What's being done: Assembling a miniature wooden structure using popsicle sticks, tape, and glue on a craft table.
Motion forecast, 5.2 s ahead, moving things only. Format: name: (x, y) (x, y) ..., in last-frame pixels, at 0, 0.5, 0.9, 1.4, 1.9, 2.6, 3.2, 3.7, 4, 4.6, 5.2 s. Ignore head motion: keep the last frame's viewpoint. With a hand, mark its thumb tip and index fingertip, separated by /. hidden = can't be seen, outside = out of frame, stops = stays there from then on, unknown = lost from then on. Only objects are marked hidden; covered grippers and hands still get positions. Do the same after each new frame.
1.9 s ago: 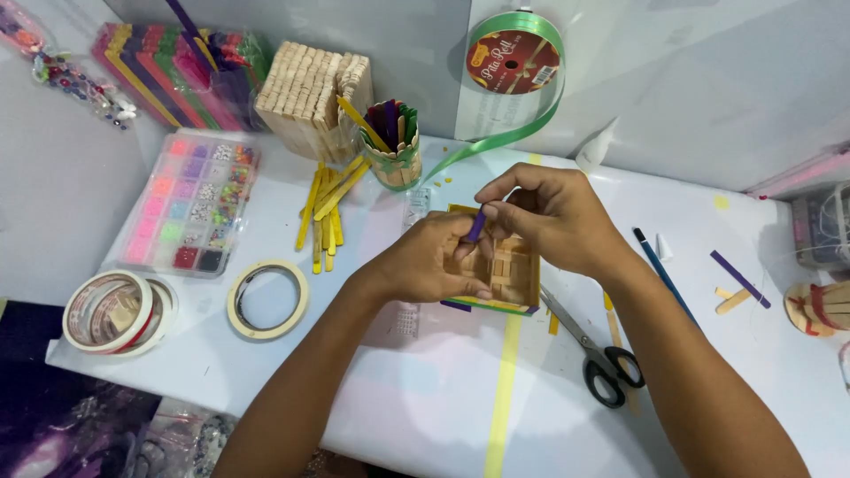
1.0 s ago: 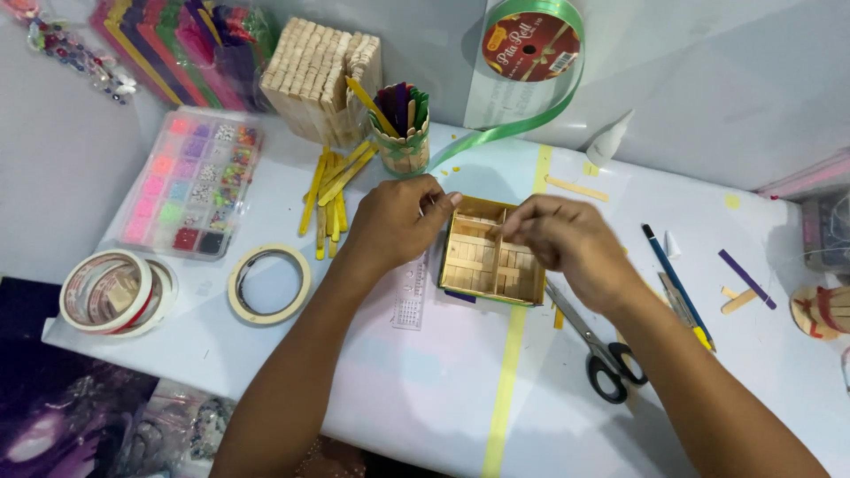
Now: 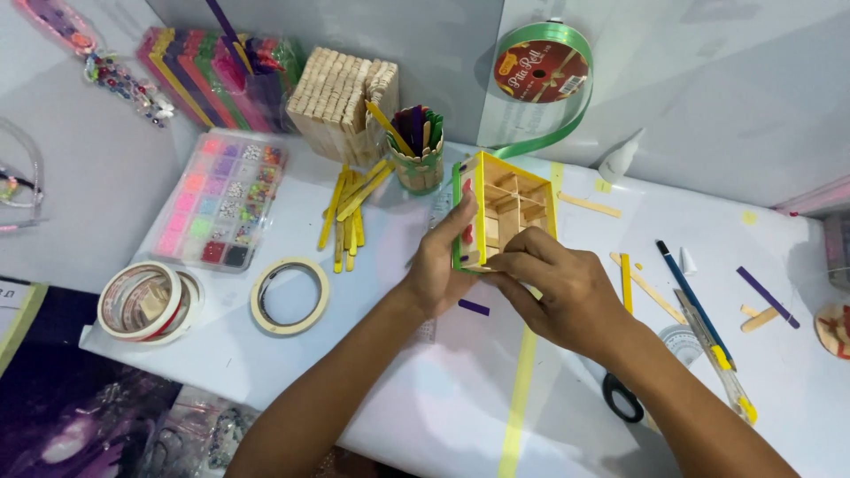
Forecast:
popsicle-stick box with compartments: (506, 215) (492, 216) (503, 229) (503, 230) (501, 229) (501, 234) (499, 217) (487, 221) (474, 225) (472, 224) (479, 227)
short purple stick piece: hidden hidden (580, 249) (585, 255) (571, 267) (566, 272) (582, 258) (534, 281) (521, 298) (504, 294) (498, 291)
left hand: (478, 187)/(515, 184) (432, 198)/(486, 174) (432, 211)/(493, 184) (426, 209)/(483, 185) (422, 205)/(490, 184) (423, 194)/(501, 183) (423, 183)/(510, 174) (455, 213)/(481, 179) (468, 227)/(474, 195) (455, 218)/(471, 187) (461, 213)/(485, 189)
right hand: (500, 267)/(494, 267) (553, 268)/(520, 249) (584, 264)/(566, 218) (601, 250)/(597, 241) (575, 273)/(590, 250) (568, 281)/(584, 256) (585, 262)/(601, 239) (547, 296)/(565, 274) (537, 308)/(548, 295) (515, 304)/(535, 294) (503, 303)/(522, 290)

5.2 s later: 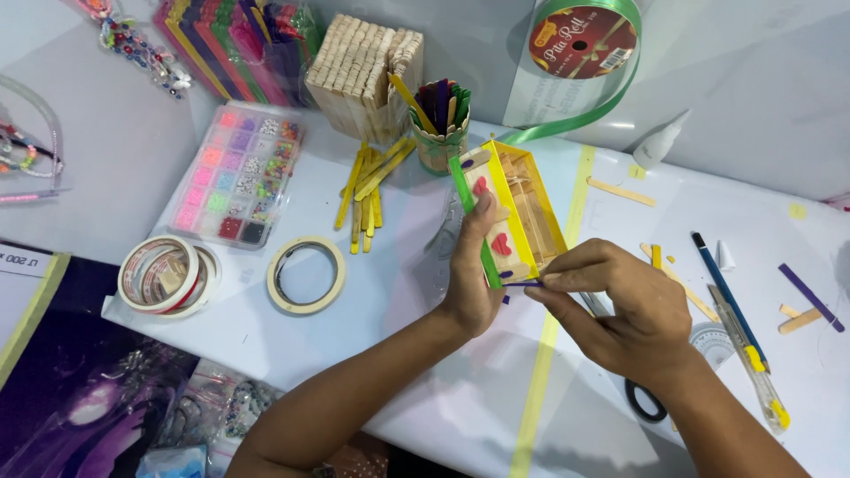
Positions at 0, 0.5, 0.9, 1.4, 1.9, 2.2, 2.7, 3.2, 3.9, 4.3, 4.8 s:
popsicle-stick box with compartments: (506, 212) (508, 211) (512, 209) (518, 213) (529, 220) (553, 226) (550, 223) (541, 221) (540, 218) (538, 255) (532, 264)
short purple stick piece: (526, 283) (523, 276) (523, 274) (529, 267) (550, 255) (643, 223) (653, 220) (650, 234) (658, 238) (671, 245) (673, 261)
left hand: (489, 197)/(513, 172) (484, 197)/(510, 172) (484, 189)/(520, 163) (487, 185)/(538, 168) (489, 183)/(559, 183) (484, 180)/(571, 190) (483, 176)/(570, 182) (472, 169)/(575, 175) (466, 172)/(554, 164) (441, 234)/(521, 206) (430, 243)/(522, 217)
right hand: (531, 296)/(553, 283) (528, 285)/(553, 272) (530, 283)/(554, 270) (536, 274)/(553, 256) (561, 257)/(573, 236) (665, 217)/(681, 201) (674, 211)/(689, 198) (670, 229)/(680, 212) (682, 225)/(689, 208) (699, 228)/(702, 215) (702, 241)/(700, 228)

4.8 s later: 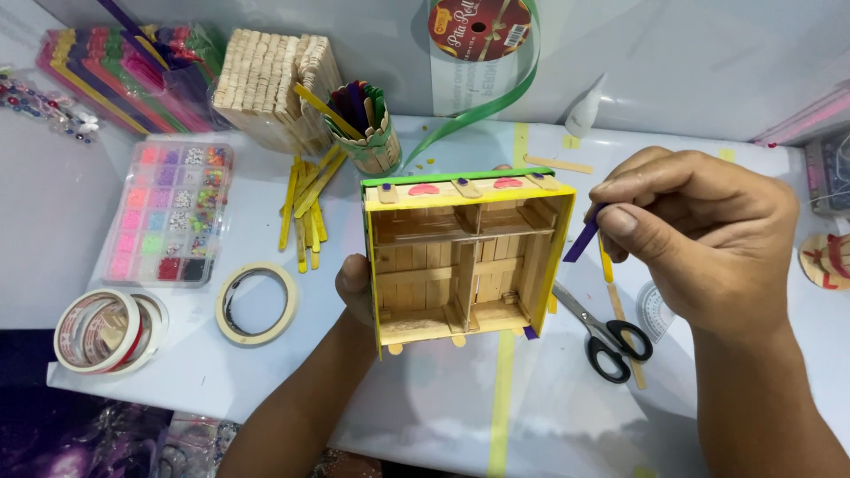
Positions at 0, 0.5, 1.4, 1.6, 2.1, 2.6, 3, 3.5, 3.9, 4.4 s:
popsicle-stick box with compartments: (466, 258) (461, 253) (426, 215) (428, 204) (417, 209) (415, 238) (425, 240) (406, 220) (415, 199) (422, 210)
short purple stick piece: (584, 236) (577, 243) (535, 291) (546, 270) (604, 201) (581, 211) (564, 219) (569, 232) (573, 245) hidden
left hand: (358, 255)/(450, 211) (348, 241)/(444, 201) (328, 188)/(483, 150) (319, 194)/(438, 134) (358, 256)/(402, 196) (432, 365)/(349, 180) (448, 368)/(412, 364) (339, 310)/(337, 232) (311, 206)/(392, 142) (319, 184)/(446, 137)
right hand: (606, 213)/(604, 199) (599, 220)/(597, 207) (555, 281)/(549, 273) (570, 255)/(546, 246) (625, 184)/(631, 160) (567, 191)/(543, 187) (509, 226)/(506, 219) (508, 241)/(518, 215) (508, 254)/(505, 214) (531, 257)/(494, 257)

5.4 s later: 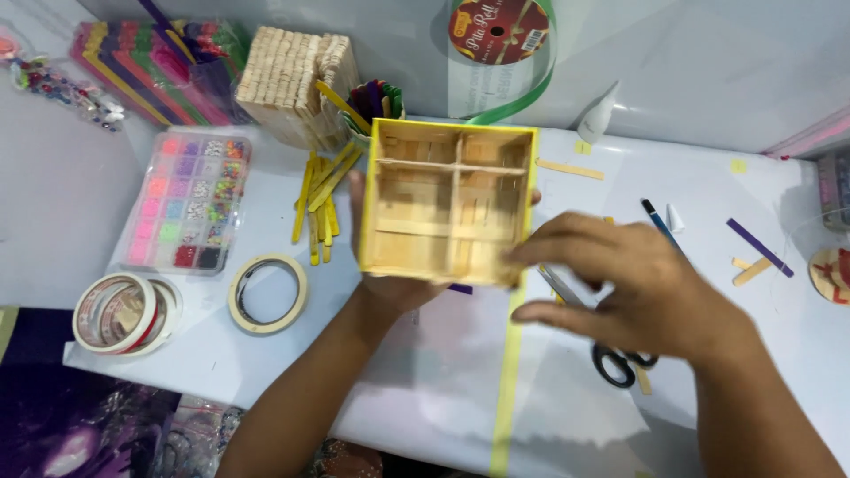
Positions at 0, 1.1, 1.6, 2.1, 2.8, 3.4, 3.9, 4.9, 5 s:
popsicle-stick box with compartments: (449, 203) (444, 206) (446, 206) (484, 217) (497, 229) (529, 241) (522, 260) (499, 282) (498, 299)
left hand: (349, 176)/(495, 153) (433, 215)/(447, 166) (440, 210)/(443, 165) (437, 182)/(517, 196) (452, 186)/(536, 218) (455, 200)/(530, 212) (505, 226)/(534, 191) (475, 243)/(504, 226) (490, 234)/(502, 262)
right hand: (520, 323)/(509, 265) (481, 288)/(498, 267) (481, 284)/(509, 265) (492, 269)/(480, 251) (485, 280)/(479, 266) (534, 230)/(529, 230) (533, 217)/(523, 219) (571, 242)/(580, 258) (570, 260)/(572, 216)

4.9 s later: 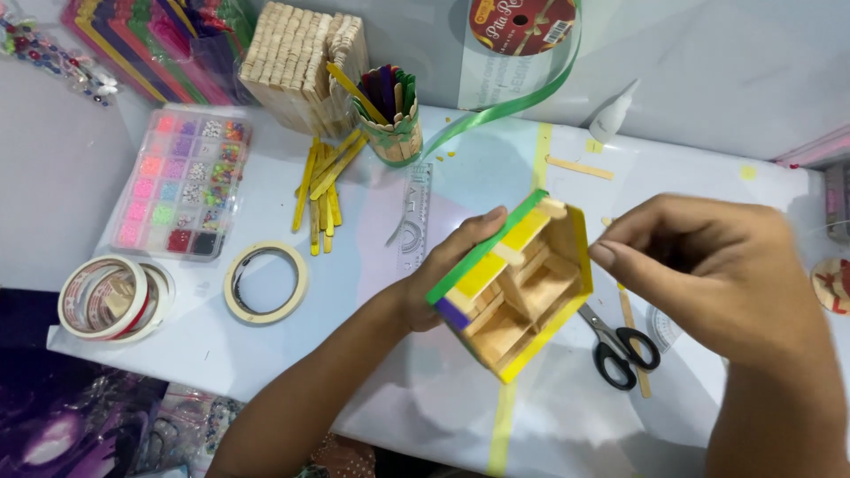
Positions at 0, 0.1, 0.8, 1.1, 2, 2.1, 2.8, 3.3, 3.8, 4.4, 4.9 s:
popsicle-stick box with compartments: (513, 284) (511, 301) (507, 331) (506, 333) (465, 278) (461, 268) (484, 228) (510, 268) (530, 281) (530, 291) (530, 292)
short purple stick piece: hidden hidden hidden hidden (559, 250) (605, 233) (605, 259) stops
yellow and clear utility knife: (716, 323) (716, 323) (716, 323) (716, 323) (716, 323) (723, 329) (745, 349) (742, 296) (674, 304) (667, 304) (664, 304)
clear plastic ruler: (414, 232) (414, 232) (414, 232) (414, 232) (449, 221) (453, 215) (456, 225) (459, 234) stops
left hand: (490, 243)/(520, 226) (506, 234)/(517, 264) (509, 246)/(555, 297) (509, 249)/(554, 303) (485, 261)/(489, 220) (482, 244)/(479, 199) (494, 210)/(494, 159) (555, 301)/(551, 246) (574, 332)/(562, 255) (571, 328)/(546, 280) (571, 326)/(548, 278)
right hand: (593, 247)/(602, 263) (591, 265)/(594, 219) (579, 308)/(561, 258) (578, 312)/(562, 268) (518, 281)/(508, 228) (563, 248)/(559, 221) (687, 297)/(711, 292) (711, 288)/(707, 266) (626, 310)/(602, 273) (594, 316)/(572, 282) (591, 311)/(571, 283)

